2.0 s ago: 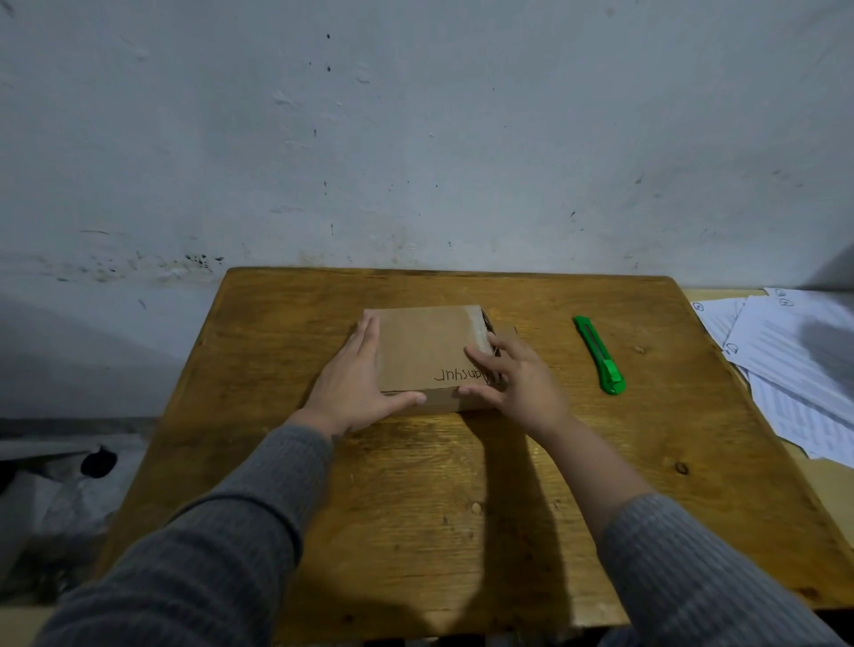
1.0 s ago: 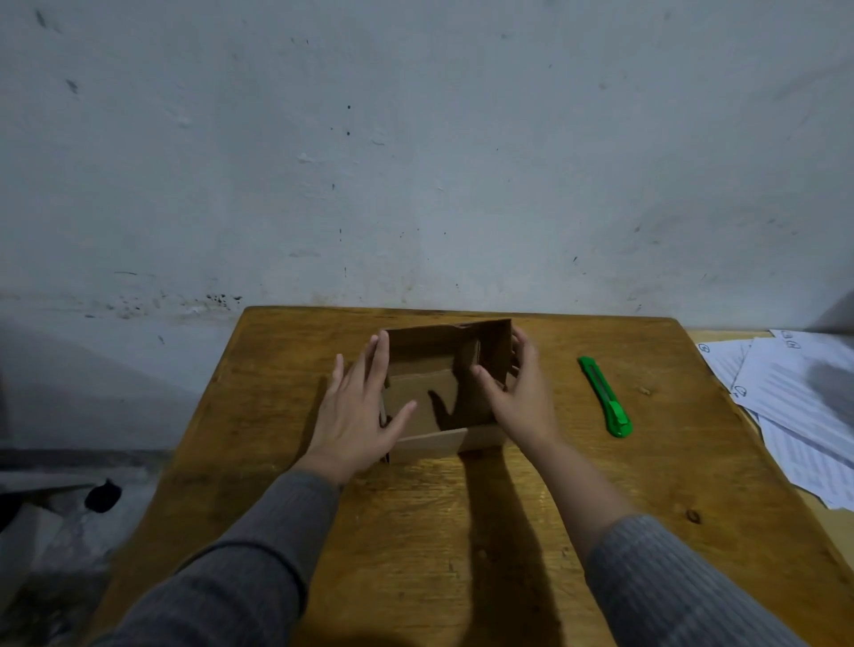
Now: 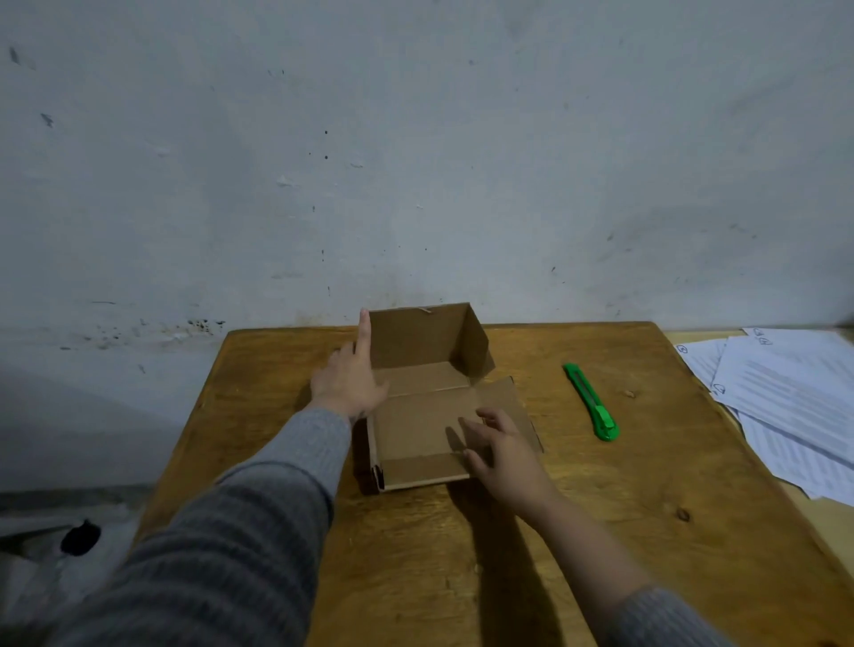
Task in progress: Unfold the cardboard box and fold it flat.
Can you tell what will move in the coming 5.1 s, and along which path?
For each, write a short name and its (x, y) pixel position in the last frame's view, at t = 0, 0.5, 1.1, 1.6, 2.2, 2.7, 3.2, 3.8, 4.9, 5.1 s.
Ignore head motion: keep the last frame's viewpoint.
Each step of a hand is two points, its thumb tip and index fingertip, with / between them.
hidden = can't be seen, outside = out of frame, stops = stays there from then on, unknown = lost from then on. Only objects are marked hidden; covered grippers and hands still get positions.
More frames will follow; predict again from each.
brown cardboard box: (434, 398) (433, 401) (432, 422) (430, 432) (430, 446) (426, 447) (427, 448) (426, 442) (420, 452) (423, 455)
left hand: (391, 384)/(362, 307) (454, 440)/(443, 411) (447, 459)/(436, 438) (450, 523)/(418, 456) (432, 560)/(360, 457) (428, 564)/(342, 467) (425, 558)/(347, 468) (403, 414)/(356, 344) (417, 521)/(365, 426) (418, 521)/(365, 426)
right hand: (463, 448)/(462, 411) (510, 445)/(506, 417) (494, 470)/(484, 462) (479, 519)/(484, 474) (465, 574)/(465, 461) (468, 583)/(470, 467) (457, 536)/(471, 473) (473, 377)/(483, 332) (495, 342)/(491, 317) (489, 341)/(500, 320)

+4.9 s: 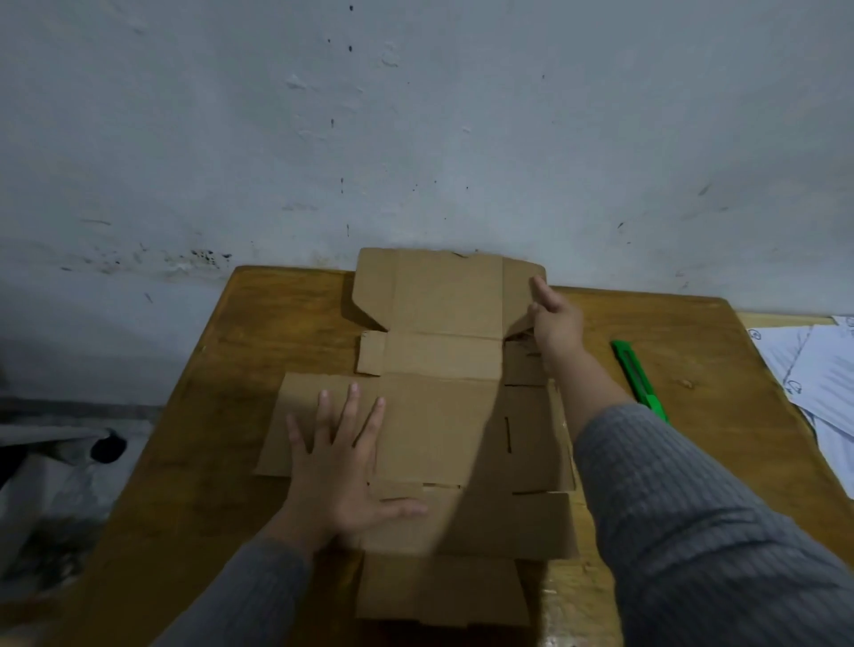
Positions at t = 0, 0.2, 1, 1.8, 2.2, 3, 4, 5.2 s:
brown cardboard box: (438, 427) (441, 431) (452, 458) (455, 453) (461, 439) (466, 453) (456, 453) (455, 440)
left hand: (427, 506)/(377, 392) (429, 507)/(378, 392) (437, 548)/(381, 425) (436, 546)/(349, 433) (449, 508)/(354, 405) (438, 390)/(432, 321) (431, 482)/(417, 427) (409, 477)/(411, 425)
right hand: (536, 309)/(535, 278) (532, 309)/(547, 284) (543, 383)/(576, 328) (569, 377)/(592, 321) (594, 379)/(588, 368) (558, 337)/(549, 363) (505, 473)/(516, 419) (514, 488)/(516, 443)

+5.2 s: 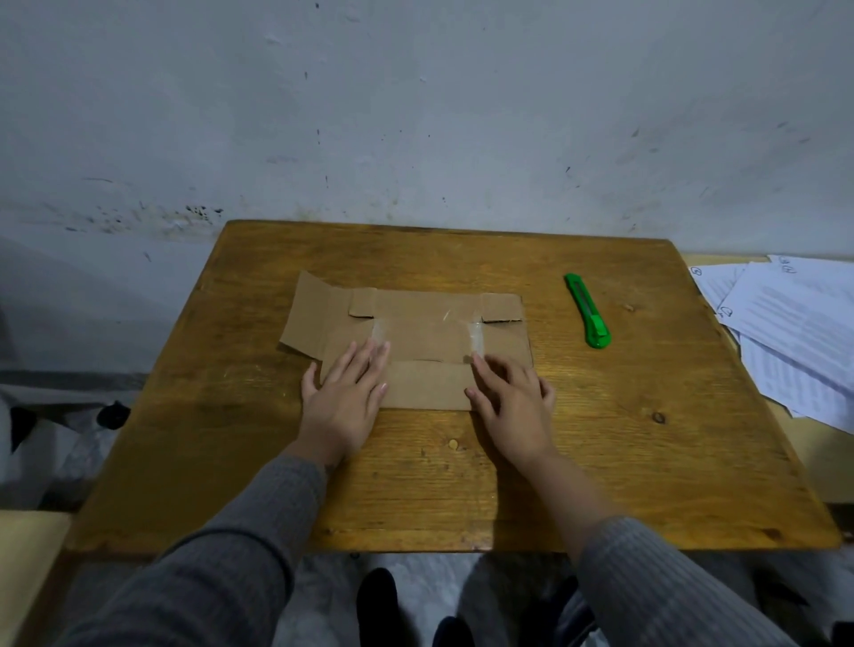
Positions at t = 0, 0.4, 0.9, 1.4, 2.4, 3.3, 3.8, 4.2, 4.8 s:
brown cardboard box: (422, 347) (421, 343) (418, 343) (394, 339) (393, 344) (418, 340) (424, 337) stops
left hand: (383, 378)/(384, 336) (423, 364)/(401, 318) (427, 349)/(412, 312) (421, 350)/(412, 313) (351, 359)/(297, 321) (388, 337)/(354, 294) (420, 336)/(397, 300) (429, 344)/(407, 311) (380, 323)/(378, 291)
right hand: (472, 384)/(474, 350) (473, 384)/(473, 349) (503, 370)/(542, 347) (447, 361)/(474, 324) (433, 376)/(450, 336) (436, 378)/(452, 335) (436, 376)/(455, 336) (436, 376)/(461, 328) (434, 375)/(448, 336)

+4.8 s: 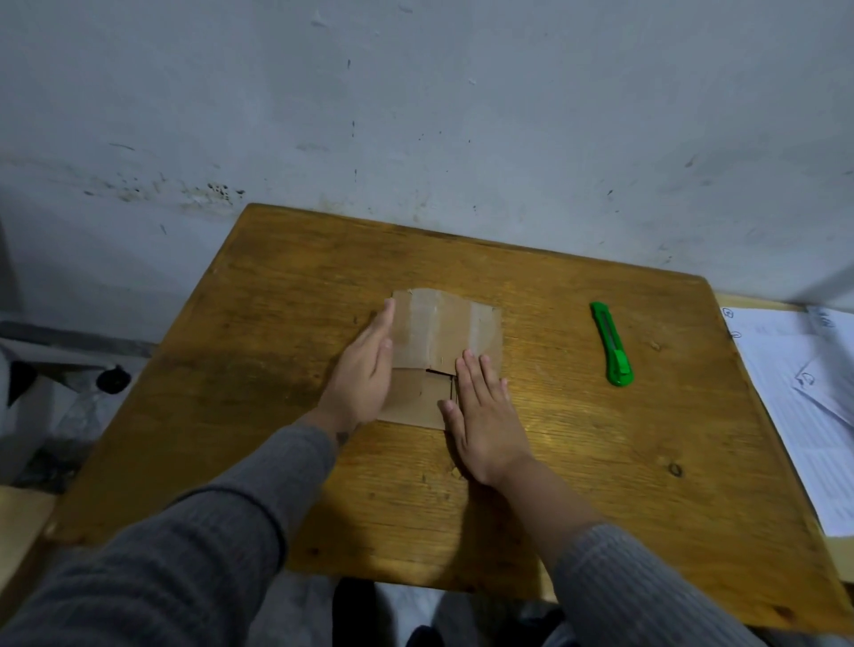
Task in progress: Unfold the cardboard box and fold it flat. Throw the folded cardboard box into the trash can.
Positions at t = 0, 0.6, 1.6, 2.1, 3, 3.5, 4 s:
brown cardboard box: (440, 359) (439, 358) (439, 357) (450, 346) outside outside outside
left hand: (395, 336)/(396, 301) (428, 342)/(440, 313) (436, 352)/(403, 301) (449, 348)/(388, 282) outside outside outside
right hand: (445, 397)/(463, 355) (452, 391)/(460, 357) (460, 361)/(471, 324) (474, 344)/(485, 304) outside outside outside

